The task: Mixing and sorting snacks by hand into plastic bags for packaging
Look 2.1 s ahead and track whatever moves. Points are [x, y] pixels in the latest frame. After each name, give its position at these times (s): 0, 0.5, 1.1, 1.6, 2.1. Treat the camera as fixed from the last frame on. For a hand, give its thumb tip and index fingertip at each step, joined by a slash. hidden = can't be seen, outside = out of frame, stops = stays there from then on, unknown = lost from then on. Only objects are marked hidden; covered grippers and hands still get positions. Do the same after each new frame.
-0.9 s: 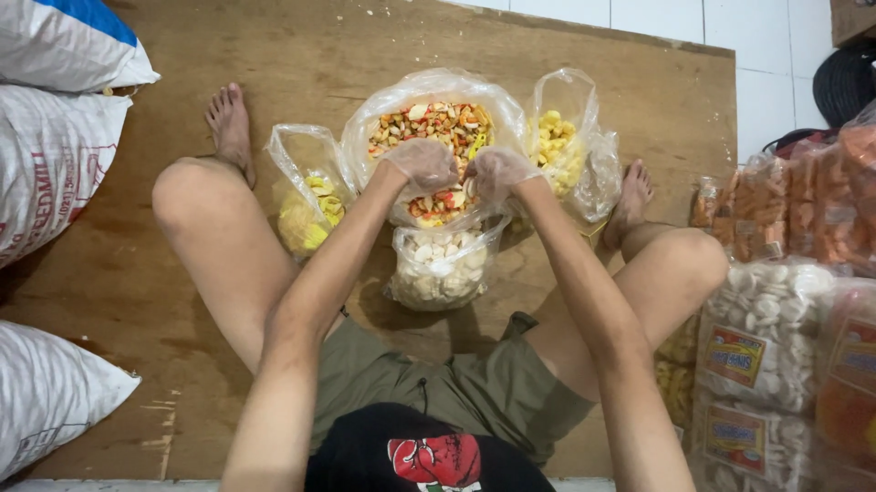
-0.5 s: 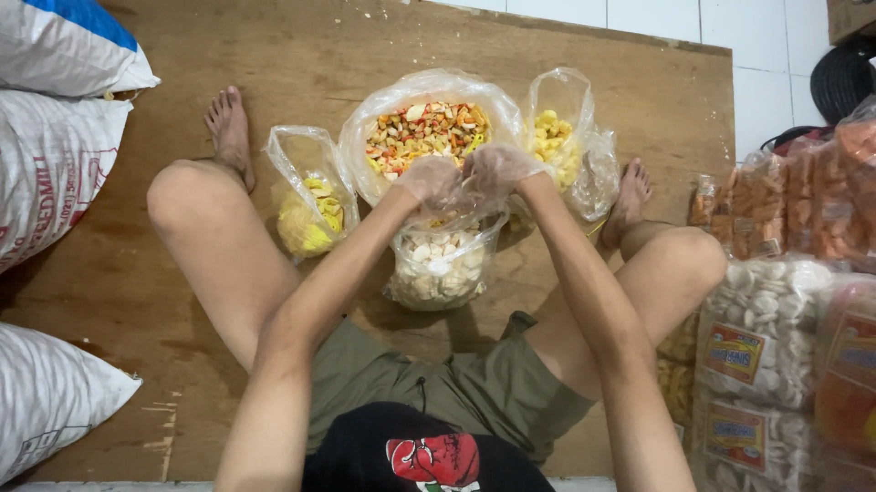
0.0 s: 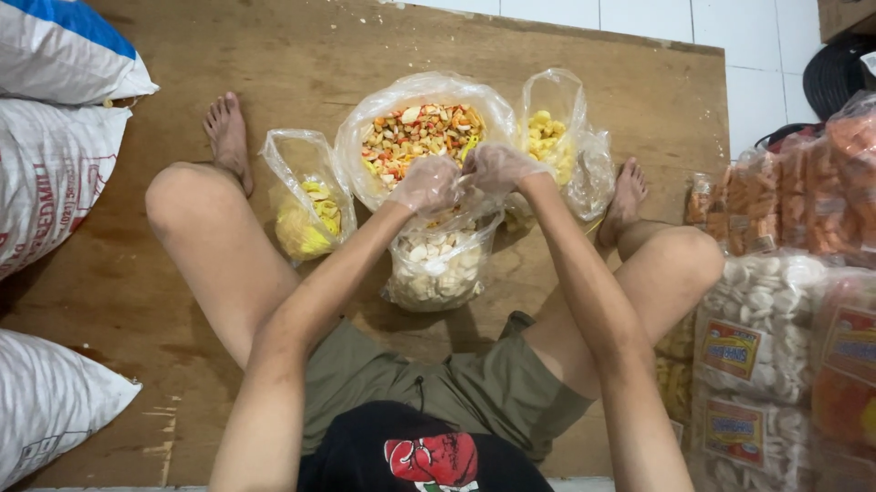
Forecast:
pale cracker piece: [463, 178] [464, 168] [434, 192] hidden hidden
left hand: [458, 192]/[451, 190] [457, 178]/[449, 175] [420, 203]/[410, 195] [439, 240]/[434, 232] [404, 196]/[399, 192]
right hand: [465, 194]/[469, 190] [461, 190]/[468, 177] [472, 223]/[469, 222] [495, 186]/[497, 182] [457, 160]/[460, 159]

